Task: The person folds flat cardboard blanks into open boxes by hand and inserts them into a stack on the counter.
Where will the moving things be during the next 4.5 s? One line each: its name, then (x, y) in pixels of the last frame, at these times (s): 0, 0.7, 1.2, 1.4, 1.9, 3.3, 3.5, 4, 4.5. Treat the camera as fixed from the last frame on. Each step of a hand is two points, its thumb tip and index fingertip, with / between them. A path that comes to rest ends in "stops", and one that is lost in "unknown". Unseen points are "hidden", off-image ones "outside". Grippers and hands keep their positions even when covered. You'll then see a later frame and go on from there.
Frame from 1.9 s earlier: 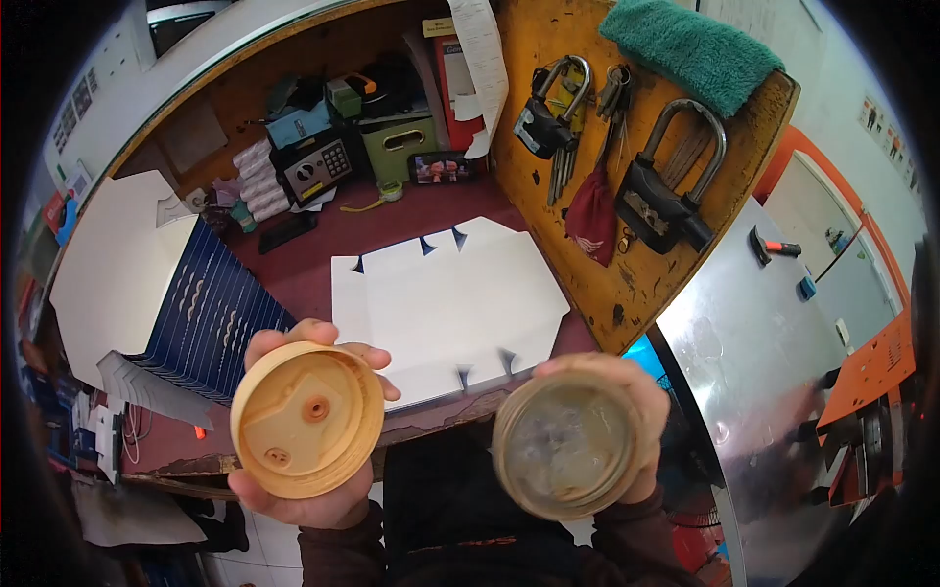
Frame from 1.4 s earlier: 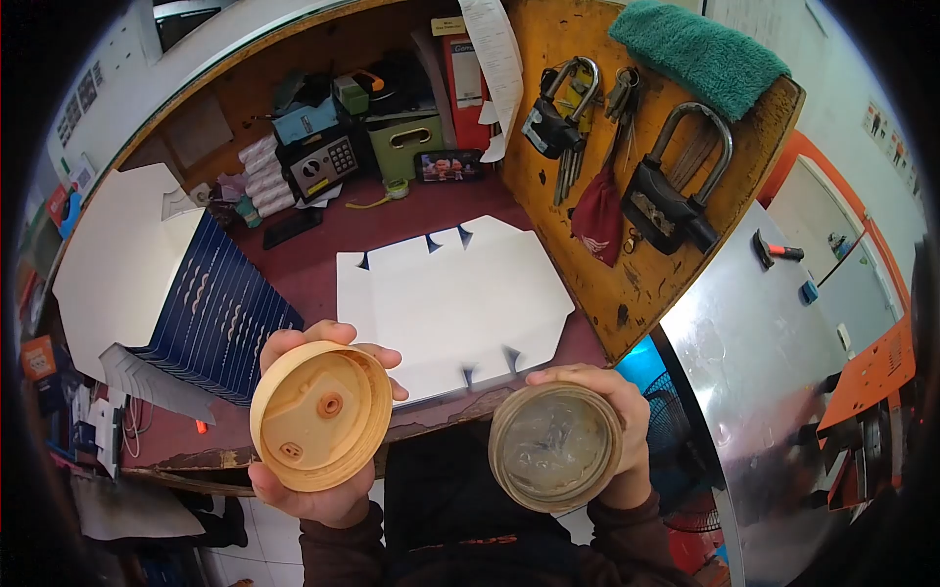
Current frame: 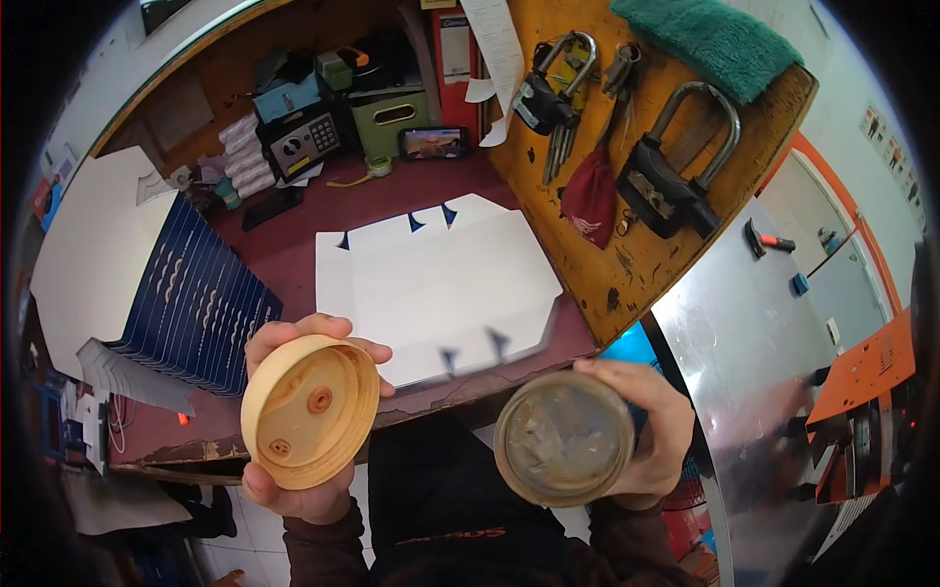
clear plastic jar: (566, 437) (597, 462) (635, 473) (635, 467) (652, 413) (728, 336) stops
orange jar lid: (310, 411) (320, 400) (342, 396) (354, 400) (618, 401) (754, 310) stops
blue and white cardboard box blank: (433, 293) (433, 293) (433, 293) (433, 293) (433, 293) (287, 227) (333, 293) (342, 289) (337, 335)
left hand: (237, 474)/(289, 307) (253, 464)/(308, 309) (276, 452)/(336, 302) (287, 458)/(350, 304) (642, 438)/(672, 360) (261, 298)/(287, 271) (357, 338)/(356, 309) (428, 377)/(410, 331) (320, 376)/(319, 334)
right hand: (556, 466)/(612, 363) (591, 471)/(650, 398) (679, 522)/(726, 499) (679, 500)/(723, 471) (586, 418)/(648, 364) (388, 378)/(371, 367) (529, 360)/(510, 351) (495, 365)/(492, 341) (458, 414)/(478, 372)

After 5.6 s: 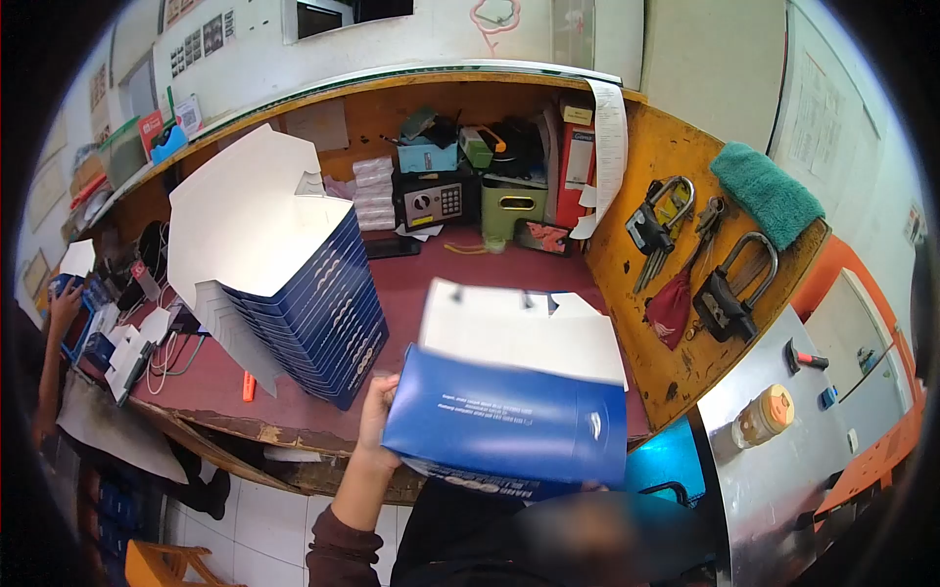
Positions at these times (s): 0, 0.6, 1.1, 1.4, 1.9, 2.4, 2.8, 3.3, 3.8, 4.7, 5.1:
blue and white cardboard box blank: (507, 423) (504, 359) (533, 386) (489, 337) (521, 348) (532, 370) (360, 238) (223, 224) (243, 217) (259, 221) (275, 222)
left hand: (389, 375)/(428, 375) (396, 414)/(472, 401) (512, 400)/(507, 377) (484, 393)/(480, 382) (443, 375)/(460, 368) (481, 447)/(449, 420) (362, 325)/(357, 300) (249, 304)/(249, 295) (249, 303)/(252, 296) (259, 295)/(221, 266) (293, 296)/(248, 273)
right hand: (557, 436)/(542, 422) (598, 404)/(584, 385) (577, 398)/(590, 373) (595, 399)/(591, 379) (549, 378)/(571, 356) (509, 365)/(528, 337) (381, 377)/(395, 334) (233, 264)/(256, 241) (261, 286)/(273, 265) (277, 183)/(307, 183) (298, 174)/(330, 177)

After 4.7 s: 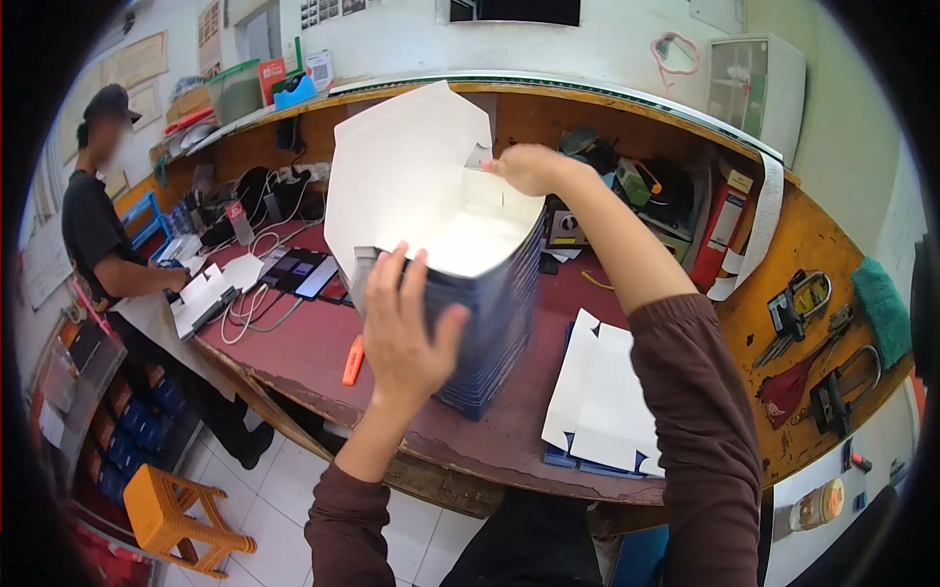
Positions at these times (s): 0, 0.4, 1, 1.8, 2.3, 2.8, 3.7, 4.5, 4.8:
blue and white cardboard box blank: (441, 205) (459, 212) (451, 205) stops
blue and white cardboard box blank: (602, 396) (602, 396) (649, 396) (685, 339) (703, 418) (738, 442) (714, 459) (675, 399) (658, 404)
left hand: (456, 300)/(417, 253) (487, 308)/(447, 270) (622, 453)/(626, 430) (681, 412)/(684, 389) (702, 469)/(707, 443) (685, 456)/(687, 432) (647, 451)/(685, 472) (660, 469)/(655, 424) (639, 456)/(637, 417)
right hand: (472, 170)/(495, 178) (504, 169)/(524, 181) (633, 470)/(626, 457) (733, 456)/(726, 448) (734, 477)/(741, 465) (702, 504)/(735, 474) (738, 481)/(736, 454) (704, 456)/(715, 444) (691, 456)/(684, 435)

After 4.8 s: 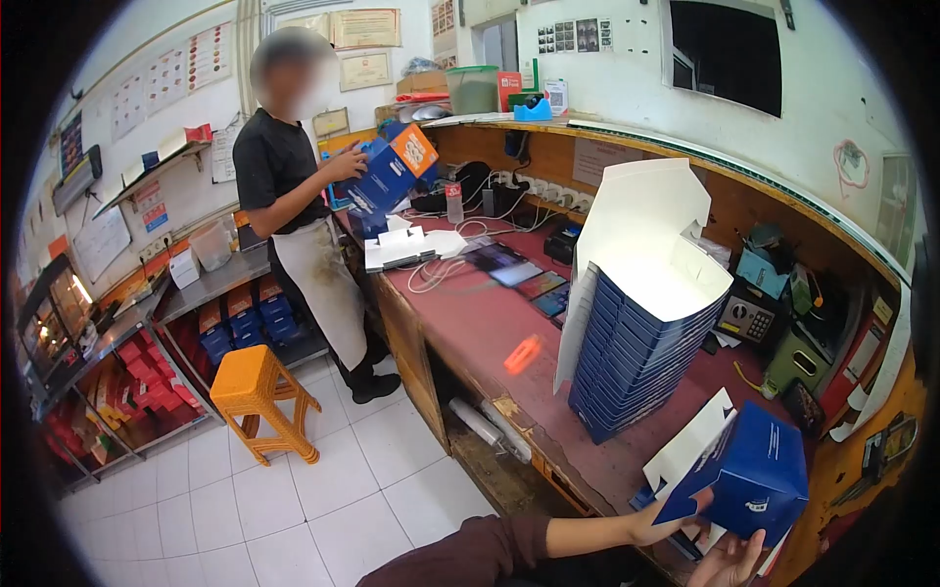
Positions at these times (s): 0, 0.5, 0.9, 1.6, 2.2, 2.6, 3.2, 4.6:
blue and white cardboard box blank: (746, 473) (740, 477) (761, 477) (754, 479) (778, 306) (665, 214) (657, 222) (655, 241)
left hand: (713, 505)/(727, 475) (692, 502)/(690, 512) outside outside outside (649, 323)/(657, 313) (644, 315)/(649, 312) (659, 341)/(640, 288)
right hand: (747, 536)/(751, 516) (705, 515)/(722, 518) (742, 483)/(753, 476) (709, 532)/(728, 521) (760, 396)/(774, 375) (677, 286)/(688, 269) (661, 295)/(676, 287) (682, 233)/(697, 251)

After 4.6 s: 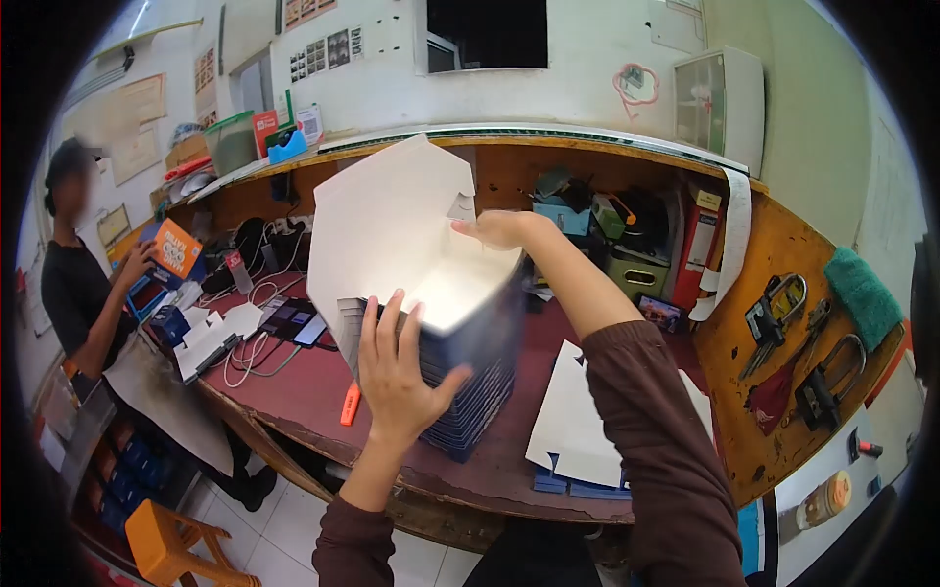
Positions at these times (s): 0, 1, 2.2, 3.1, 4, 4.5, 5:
blue and white cardboard box blank: (587, 426) (645, 402) (686, 333) (721, 429) (671, 492) (672, 429) (695, 414)
left hand: (461, 355)/(413, 314) (621, 472)/(631, 454) (610, 385)/(618, 392) (642, 420)/(664, 406) (576, 472)/(585, 451) (610, 494)/(639, 497) (640, 460)/(639, 447)
right hand: (450, 225)/(476, 233) (659, 475)/(662, 449) (617, 477)/(606, 471) (714, 480)/(719, 465) (680, 507)/(672, 493) (715, 476)/(706, 451) (708, 466)/(723, 435)

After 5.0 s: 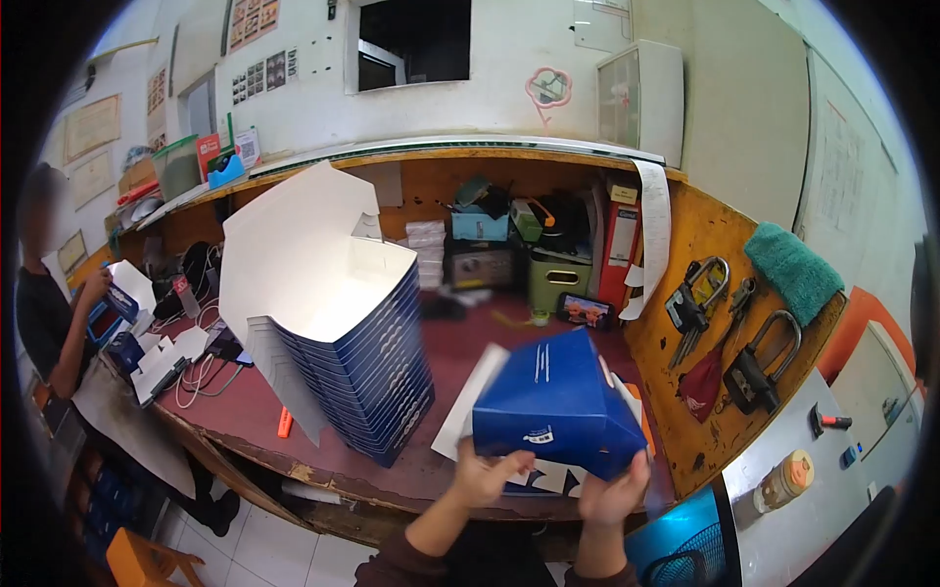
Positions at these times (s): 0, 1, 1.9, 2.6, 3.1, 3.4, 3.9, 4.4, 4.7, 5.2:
blue and white cardboard box blank: (555, 404) (540, 391) (597, 432) (272, 267) (270, 254) (279, 245) (289, 238) (305, 257) (317, 264) (309, 264)
left hand: (528, 454)/(527, 440) (532, 444)/(539, 435) (524, 471)/(500, 458) (315, 361)/(305, 338) (302, 348)/(309, 339) (301, 344)/(307, 335) (284, 346)/(288, 328) (340, 347)/(288, 302) (350, 337)/(301, 304) (376, 375)/(334, 347)
right hand: (608, 458)/(627, 426) (573, 426)/(582, 419) (562, 425)/(576, 398) (335, 344)/(343, 319) (320, 319)/(333, 302) (318, 322)/(331, 306) (291, 306)/(296, 291) (345, 214)/(375, 219) (356, 226)/(379, 232) (468, 254)/(452, 261)

